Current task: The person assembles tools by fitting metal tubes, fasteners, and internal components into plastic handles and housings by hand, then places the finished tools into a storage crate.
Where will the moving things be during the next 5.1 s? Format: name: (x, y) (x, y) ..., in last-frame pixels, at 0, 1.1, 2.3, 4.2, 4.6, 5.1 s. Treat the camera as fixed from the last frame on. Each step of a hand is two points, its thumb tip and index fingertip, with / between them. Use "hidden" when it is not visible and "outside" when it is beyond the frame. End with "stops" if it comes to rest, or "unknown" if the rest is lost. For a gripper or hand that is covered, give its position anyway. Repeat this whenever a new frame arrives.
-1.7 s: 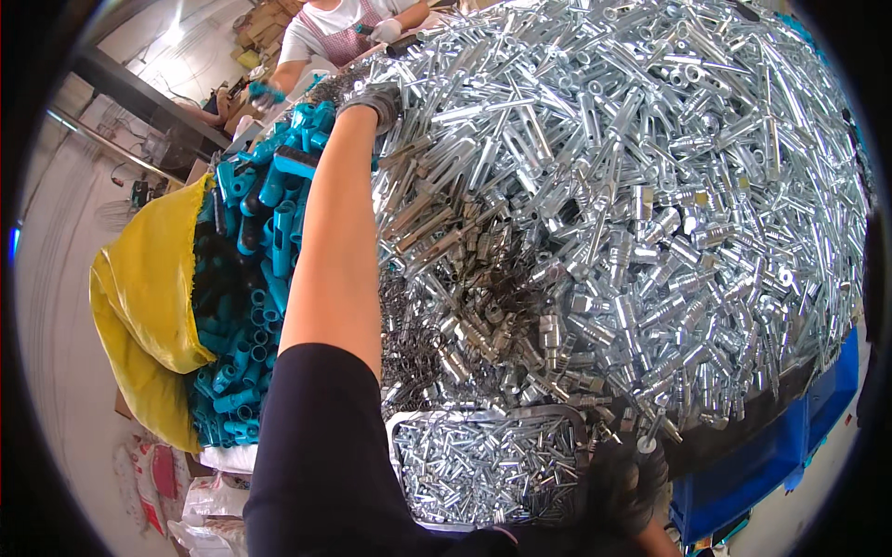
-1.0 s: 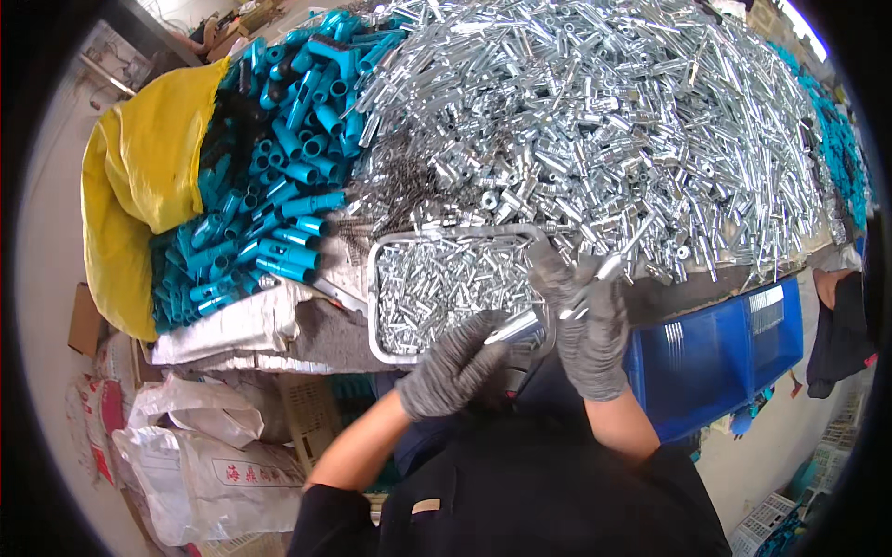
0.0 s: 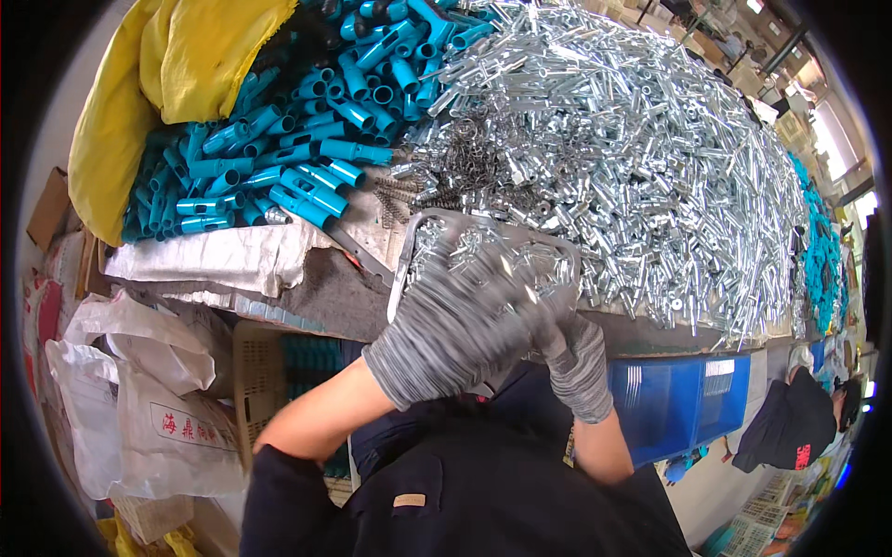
left hand: (515, 314)/(541, 252) (519, 337)/(504, 302) (481, 282)/(466, 263) (484, 325)/(481, 336) (488, 318)/(484, 326) (489, 306)/(491, 328)
right hand: (540, 323)/(528, 323) (599, 315)/(581, 299) (629, 384)/(624, 379) (585, 272)/(566, 277) (589, 261)/(572, 262) (540, 282)/(523, 276)

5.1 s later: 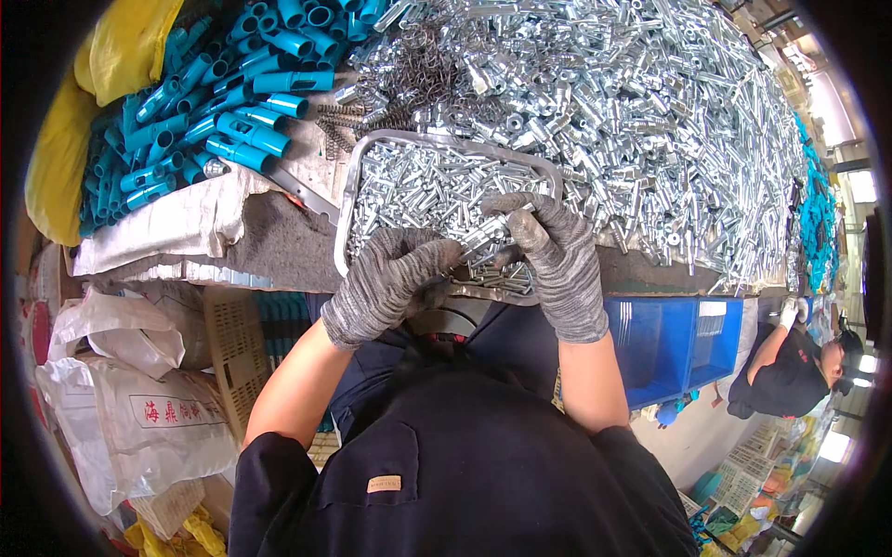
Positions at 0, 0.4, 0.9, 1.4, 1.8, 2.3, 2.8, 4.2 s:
slotted silver metal tube: (479, 238) (457, 223) (441, 226) (434, 228) (468, 275) (429, 296) hidden hidden
teal plastic tubular housing: hidden hidden hidden (551, 194) (560, 257) (500, 271) (440, 237) (501, 207)
left hand: (451, 242)/(456, 268) (432, 245)/(438, 244) (437, 232)/(430, 231) (422, 239)/(422, 252) (451, 292)/(442, 287) (432, 260)/(446, 275) (426, 252)/(428, 243) (492, 247)/(483, 193)
right hand: (513, 211)/(492, 204) (505, 189)/(478, 190) (310, 85)/(310, 54) (578, 171)/(579, 145) (591, 234)/(580, 229) (548, 235)/(518, 245) (470, 204)/(457, 210) (522, 213)/(536, 173)

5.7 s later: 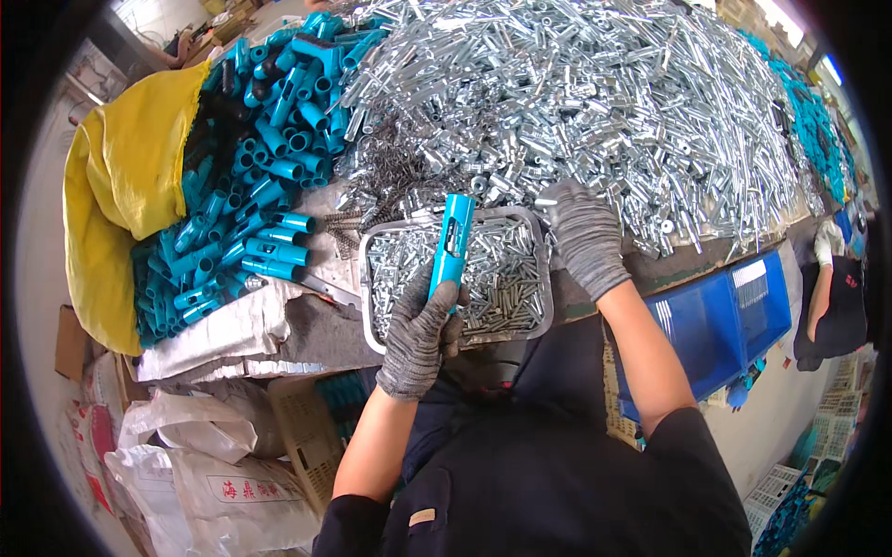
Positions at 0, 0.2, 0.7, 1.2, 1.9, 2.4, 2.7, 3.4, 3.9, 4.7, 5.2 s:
slotted silver metal tube: hidden hidden hidden hidden (517, 359) (508, 362) (524, 351) (525, 358) (537, 355) (531, 388) (565, 318)
teal plastic tubular housing: (452, 248) (457, 247) (472, 255) (536, 251) (479, 285) (476, 284) (493, 277) (502, 277) (501, 274) (521, 282) (583, 228)
small silver metal insert: hidden (546, 196) (494, 240) hidden hidden hidden hidden hidden hidden hidden hidden
left hand: (451, 282)/(455, 275) (457, 284)/(458, 266) (469, 289)/(469, 272) (537, 291)/(523, 256) (441, 280)/(438, 270) (479, 286)/(464, 277) (449, 276)/(440, 278) (441, 287)/(435, 280) (466, 279)/(464, 268) (518, 293)/(518, 246) (547, 293)/(521, 278)
right hand: (554, 212)/(550, 192) (550, 216)/(554, 179) (505, 250)/(497, 213) (551, 250)/(527, 246) (496, 278)/(478, 291) (494, 284)/(466, 270) (499, 275)/(487, 258) (516, 261)/(480, 266) (523, 262)/(492, 272) (553, 261)/(477, 253) (605, 229)/(549, 232)

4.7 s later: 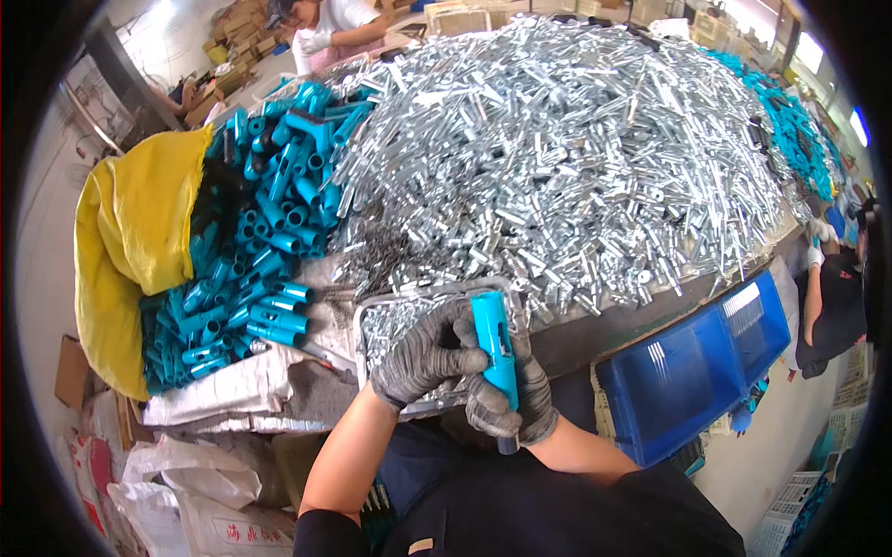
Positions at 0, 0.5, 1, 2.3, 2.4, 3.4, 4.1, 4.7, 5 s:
slotted silver metal tube: (507, 441) (537, 379) (570, 364) (564, 360) (561, 361) hidden hidden hidden hidden
teal plastic tubular housing: (495, 350) (551, 296) (572, 295) (553, 305) (552, 302) (497, 355) (473, 370) (498, 350) (497, 347)
bunch of dark coil springs: hidden hidden hidden (399, 153) (410, 211) hidden (333, 302) stops
left hand: (490, 361)/(492, 317) (520, 357)/(500, 343) (403, 109)/(402, 102) (422, 178)/(416, 128) (429, 252)/(425, 196) (371, 291)/(360, 279) (439, 343)/(454, 310) (199, 242)/(195, 233) (195, 264)/(190, 250)
right hand: (524, 329)/(455, 325) (570, 296)/(520, 302) (588, 292)/(553, 299) (570, 305)/(537, 316) (571, 302)/(537, 313) (492, 356)/(485, 365) (466, 392)/(475, 360) (492, 352)/(497, 354) (491, 350)/(496, 353)

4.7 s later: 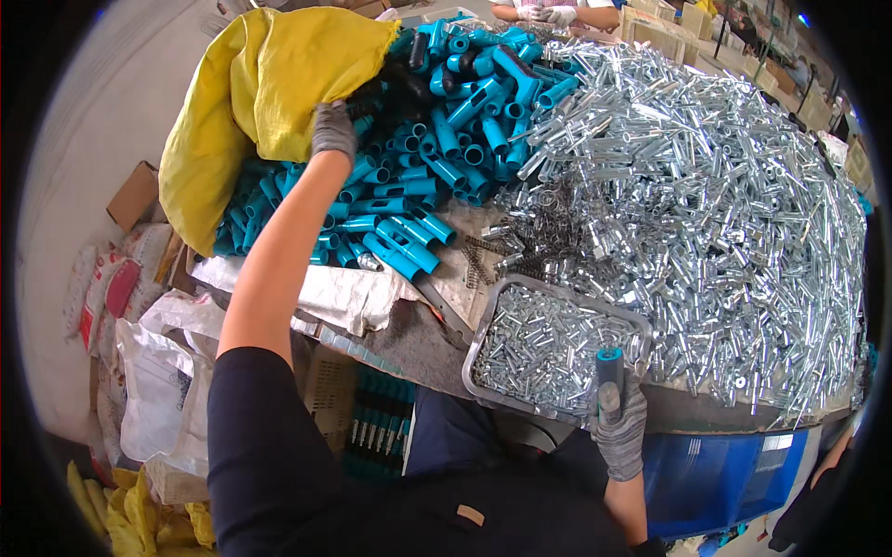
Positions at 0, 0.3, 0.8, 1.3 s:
left hand: (347, 128)/(345, 117) (332, 146)/(331, 131) (348, 142)/(339, 136) (376, 100)/(369, 97)

